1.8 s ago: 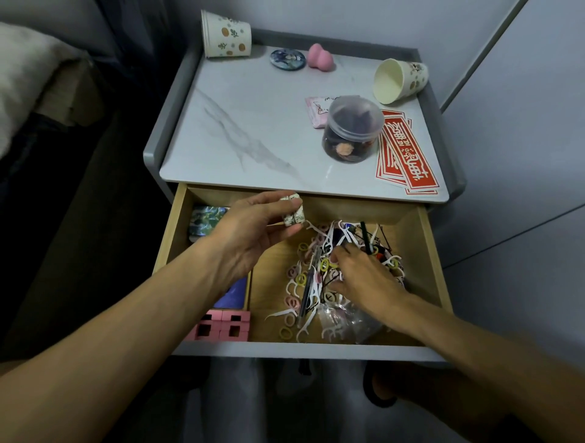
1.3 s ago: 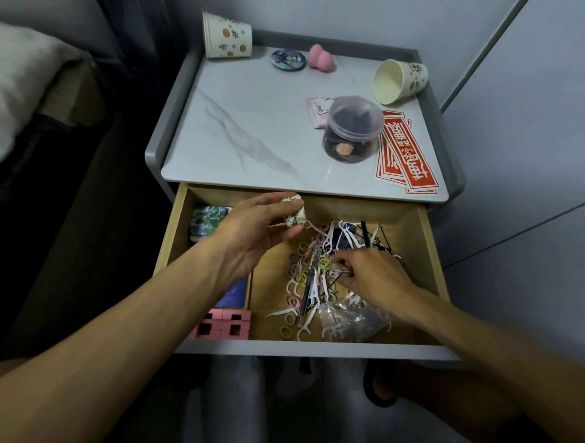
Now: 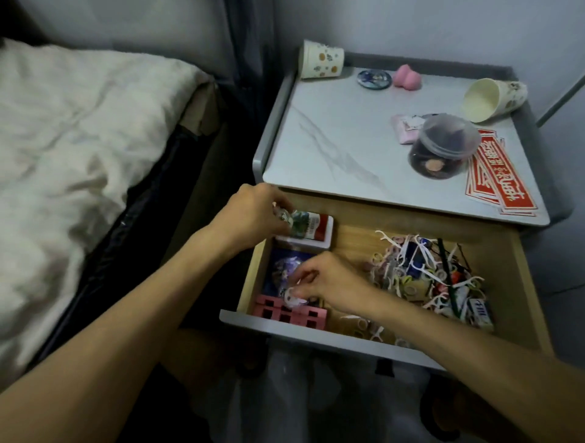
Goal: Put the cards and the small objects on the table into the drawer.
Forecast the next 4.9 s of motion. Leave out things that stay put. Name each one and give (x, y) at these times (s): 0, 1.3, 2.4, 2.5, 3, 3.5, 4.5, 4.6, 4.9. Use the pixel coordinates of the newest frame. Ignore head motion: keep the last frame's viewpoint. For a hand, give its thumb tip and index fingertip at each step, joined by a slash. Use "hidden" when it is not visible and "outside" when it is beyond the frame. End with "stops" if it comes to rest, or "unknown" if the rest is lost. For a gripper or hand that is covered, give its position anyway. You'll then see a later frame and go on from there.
white patterned round badge: hidden (312, 241) (299, 314) stops
pink cartoon face badge: (294, 296) (266, 312) stops
crumpled clear plastic bag: (422, 335) (422, 335) (422, 335) (422, 335) (422, 335) (422, 335) (432, 343) (434, 341) (443, 338)
left hand: (289, 226)/(292, 207) (313, 244)/(314, 207) (274, 216)/(267, 208) (274, 216)/(267, 208) (272, 214)/(267, 207) (283, 220)/(275, 208) (290, 222)/(277, 209) stops
right hand: (291, 292)/(287, 283) (302, 227)/(302, 224) (300, 322)/(292, 303) (298, 323)/(289, 304) (298, 318)/(288, 303) (344, 279)/(349, 257) (374, 324)/(360, 326) (387, 323)/(380, 328) (384, 296)/(368, 294)

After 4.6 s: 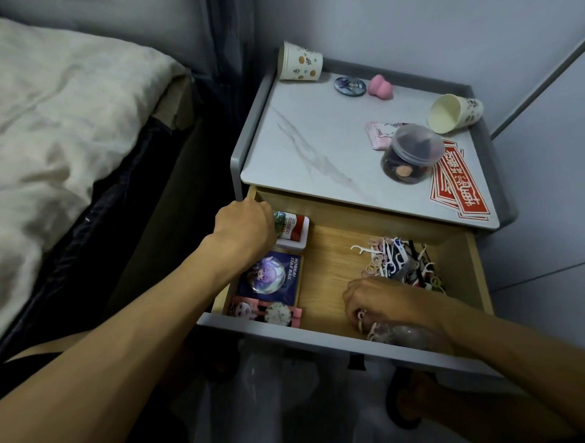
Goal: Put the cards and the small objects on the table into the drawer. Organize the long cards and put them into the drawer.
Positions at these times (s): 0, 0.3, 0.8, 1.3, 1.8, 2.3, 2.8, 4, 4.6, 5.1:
stack of long red cards: (457, 181) (457, 181) (457, 181) (457, 181) (450, 166) (453, 208) (421, 226) (346, 210) (344, 209) (371, 206)
pile of floss picks and hair ties: (400, 281) (400, 286) (399, 293) (420, 298) stops
left hand: (269, 220)/(256, 208) (270, 221)/(257, 208) (273, 222)/(256, 211) (340, 205)/(332, 198) (419, 186)/(436, 154) (418, 215)/(416, 233) (414, 211)/(426, 226) (352, 209)/(347, 208) (350, 201)/(339, 202) (354, 193)/(360, 207)
right hand: (360, 320)/(354, 325) (358, 294)/(343, 292) (379, 262)/(370, 250) (427, 213)/(431, 196) (429, 183)/(435, 159) (432, 253)/(433, 201) (387, 266)/(407, 198) (407, 213)/(405, 204) (420, 192)/(423, 175) (388, 211)/(384, 201)

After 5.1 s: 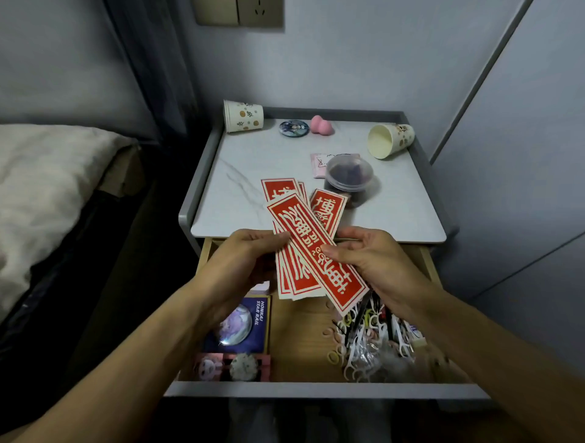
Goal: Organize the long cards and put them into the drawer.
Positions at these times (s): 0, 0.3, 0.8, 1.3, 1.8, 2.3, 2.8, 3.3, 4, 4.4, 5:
stack of long red cards: (306, 245) (304, 249) (307, 260) (295, 248) (312, 282) (323, 240) (326, 233) (330, 229) (330, 227) (337, 222) (297, 256)
left hand: (287, 235)/(298, 246) (296, 240)/(288, 240) (313, 266)/(308, 245) (287, 261)/(298, 233) (317, 286)/(330, 278) (322, 277)/(326, 286) (326, 260)/(322, 269) (319, 249)/(316, 252) (313, 248)/(308, 240) (312, 242)/(302, 246) (243, 232)/(243, 243)
right hand: (323, 247)/(324, 236) (312, 254)/(306, 248) (312, 256)/(305, 250) (341, 223)/(325, 219) (313, 246)/(325, 206) (305, 232)/(325, 194) (316, 220)/(345, 180) (319, 219)/(354, 180) (324, 212)/(358, 175) (316, 216)/(367, 169) (314, 256)/(311, 262)

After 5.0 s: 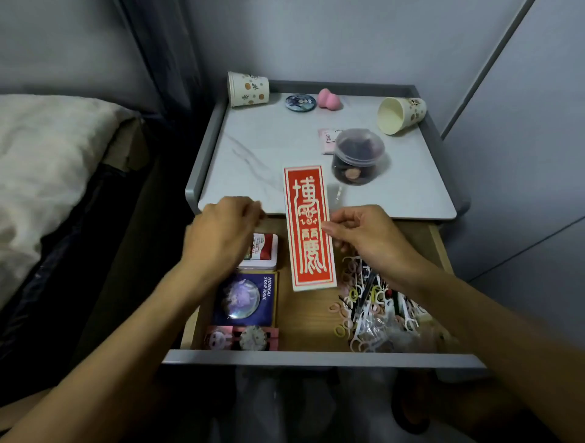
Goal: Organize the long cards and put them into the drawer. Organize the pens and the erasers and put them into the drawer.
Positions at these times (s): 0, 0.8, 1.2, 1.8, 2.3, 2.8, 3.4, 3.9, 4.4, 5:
stack of long red cards: (309, 227) (290, 281) (288, 281) (297, 282) stops
green pencil: (388, 275) (388, 275) (388, 275) (392, 266) (418, 267) (376, 281) (311, 279) (306, 288) (313, 290) (318, 295)
black pen with clear cap: (363, 294) (363, 294) (363, 294) (376, 271) (392, 269) (365, 258) (312, 245) (309, 253) (316, 255) (323, 259)
small blue-handled screwdriver: hidden hidden hidden hidden hidden hidden hidden (364, 258) (363, 258) (381, 254)
left hand: (252, 206)/(251, 217) (242, 239)/(231, 235) (245, 239)/(232, 233) (360, 277)/(361, 272) (370, 285)/(370, 288) (341, 274)/(355, 273) (304, 245)/(313, 261) (306, 251)/(317, 265) (313, 252)/(325, 266) (319, 256)/(331, 270)
right hand: (324, 230)/(320, 236) (301, 279)/(303, 279) (302, 275)/(305, 273) (393, 287)/(399, 272) (411, 276)/(413, 274) (360, 293)/(360, 293) (361, 287)/(353, 289) (376, 296)/(361, 291) (374, 283)/(366, 282) (383, 254)/(377, 253)

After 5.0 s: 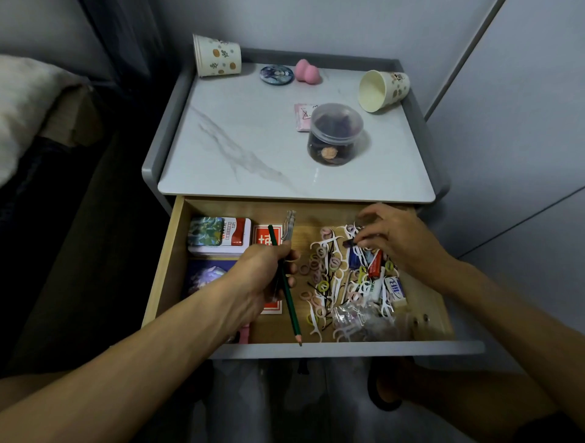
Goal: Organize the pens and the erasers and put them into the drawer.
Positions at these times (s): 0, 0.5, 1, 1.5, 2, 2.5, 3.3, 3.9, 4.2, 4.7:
green pencil: (285, 284) (278, 290) (280, 289) (276, 276) (272, 275) (236, 247) (293, 188) (265, 227) (267, 260) (252, 276)
black pen with clear cap: (285, 247) (288, 250) (287, 253) (267, 246) (265, 237) (225, 202) (260, 189) (204, 172) (176, 165) (156, 153)
small blue-handled screwdriver: (358, 239) (373, 231) (341, 240) (315, 259) (305, 261) (256, 223) (244, 210) (215, 209) (190, 203) (171, 192)
left hand: (291, 242)/(303, 257) (294, 246)/(305, 258) (292, 246)/(299, 258) (297, 251)/(296, 253) (287, 243)/(281, 248) (255, 200)/(264, 220) (287, 193)/(258, 199) (237, 181)/(244, 193) (194, 163)/(198, 175) (142, 148)/(166, 167)
right hand: (360, 240)/(354, 238) (370, 219)/(368, 203) (361, 229)/(366, 231) (354, 265)/(350, 257) (321, 257)/(319, 272) (271, 245)/(275, 265) (307, 163)/(299, 173) (259, 226)/(256, 242) (269, 273)/(267, 271) (252, 269)/(254, 270)

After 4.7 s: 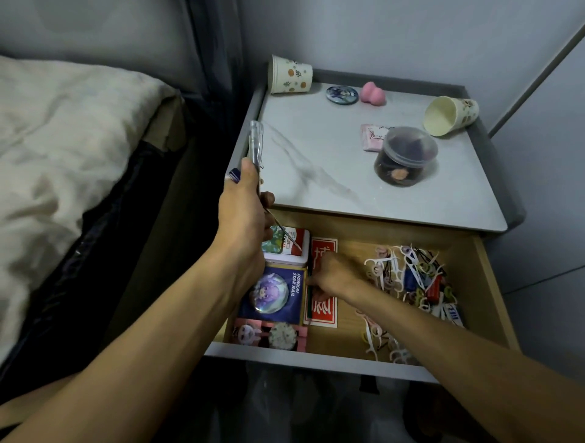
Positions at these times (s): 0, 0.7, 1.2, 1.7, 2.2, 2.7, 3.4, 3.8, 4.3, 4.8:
black pen with clear cap: (255, 165) (301, 189) (346, 254) (325, 275) (312, 267) stops
small blue-handled screwdriver: (258, 201) (290, 210) (298, 231) (294, 229) (280, 221) (282, 223) (311, 241) (332, 265) (321, 260) (319, 261)
left hand: (245, 160)/(261, 178) (299, 193)/(308, 203) (312, 215)/(321, 226) (309, 209)/(312, 225) (282, 198)/(292, 204) (282, 199)/(290, 207) (317, 218)/(312, 230) (279, 224)/(257, 219) (278, 232)/(264, 234) (305, 232)/(289, 234)
right hand: (309, 280)/(312, 281) (333, 225)/(325, 230) (340, 238)/(333, 248) (324, 277)/(320, 279) (310, 265)/(313, 272) (307, 263)/(317, 271) (314, 242)/(309, 227) (329, 266)/(331, 259) (318, 254)/(322, 255) (344, 257)/(341, 257)

